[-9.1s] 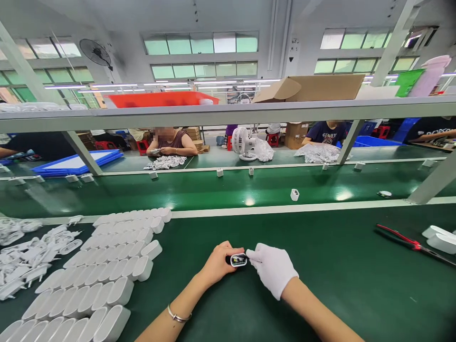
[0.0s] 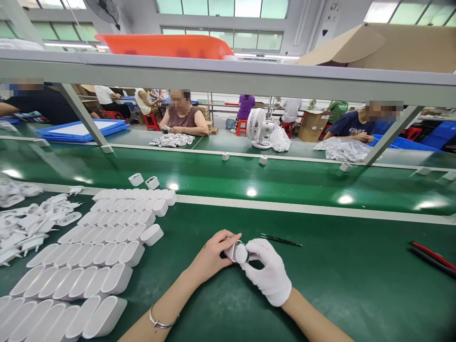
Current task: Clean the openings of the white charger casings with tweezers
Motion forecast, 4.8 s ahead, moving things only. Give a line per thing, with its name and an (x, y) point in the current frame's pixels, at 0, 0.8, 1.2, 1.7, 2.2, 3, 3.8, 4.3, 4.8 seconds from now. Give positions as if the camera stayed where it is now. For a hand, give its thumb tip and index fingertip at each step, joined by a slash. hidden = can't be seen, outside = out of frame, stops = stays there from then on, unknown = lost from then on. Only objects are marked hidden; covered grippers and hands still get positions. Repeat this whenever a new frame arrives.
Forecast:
white charger casing: (232, 251) (236, 253) (241, 260) (236, 250) (237, 251) (238, 256) (240, 260) (240, 262) (240, 256)
black tweezers: (281, 240) (281, 240) (281, 240) (272, 245) (253, 246) (253, 250) (254, 255) (248, 258) (262, 252)
left hand: (233, 257)/(242, 235) (232, 256)/(246, 240) (243, 266)/(249, 246) (233, 261)/(242, 234) (237, 263)/(246, 247) (237, 265)/(249, 252) (234, 266)/(251, 258) (237, 266)/(248, 262) (237, 265)/(248, 253)
right hand: (247, 260)/(246, 251) (247, 259)/(239, 251) (241, 259)/(239, 239) (277, 244)/(273, 243) (259, 250)/(250, 247) (263, 251)/(254, 253) (265, 260)/(259, 264) (251, 257)/(248, 260) unknown

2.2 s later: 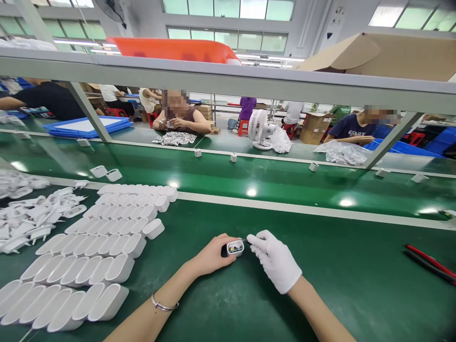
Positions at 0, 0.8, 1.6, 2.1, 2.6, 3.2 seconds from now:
white charger casing: (235, 247) (236, 251) (237, 255) (237, 257) (237, 252) (260, 205)
small circuit board with white cap: (235, 247) (236, 251) (238, 254) (237, 256) (237, 251) hidden
black tweezers: (251, 242) (250, 247) (251, 251) (245, 254) (259, 249) (275, 243)
left hand: (235, 258)/(244, 243) (234, 260)/(246, 247) (232, 261)/(248, 254) (234, 261)/(245, 258) (234, 260)/(246, 249) (232, 250)/(234, 231)
right hand: (256, 246)/(247, 243) (260, 247)/(251, 249) (261, 256)/(256, 260) (249, 253)/(245, 256) unknown

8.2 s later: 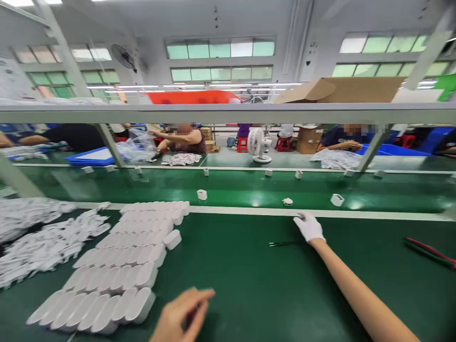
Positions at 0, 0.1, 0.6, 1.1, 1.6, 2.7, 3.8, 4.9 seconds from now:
black tweezers: (286, 243) (286, 243) (286, 243) (286, 243) (286, 243) (286, 243) (277, 257) (294, 246)
white charger casing: (172, 239) (172, 239) (205, 236) (248, 232) (256, 243) (265, 251) (264, 263) (264, 256)
small circuit board with white cap: (288, 201) (288, 201) (287, 211) (302, 222) (271, 247) (267, 251) (264, 262) hidden
right hand: (297, 217)/(298, 215) (291, 213)/(297, 204) (287, 210)/(288, 208) (298, 226)/(302, 222) (276, 252)/(275, 239) (272, 248)/(265, 232) (290, 258)/(283, 265) (269, 260)/(262, 250)

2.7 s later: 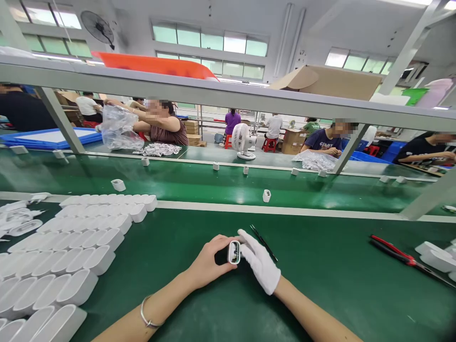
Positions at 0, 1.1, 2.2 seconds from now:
black tweezers: (264, 244) (245, 259) (264, 246)
white charger casing: (234, 252) (232, 264) (232, 257)
small circuit board with white cap: (235, 252) (231, 264) hidden
left hand: (235, 265)/(241, 241) (228, 273)/(245, 261) (231, 261)/(237, 238)
right hand: (241, 248)/(236, 230) (260, 259)/(251, 267) (234, 262)/(229, 251)

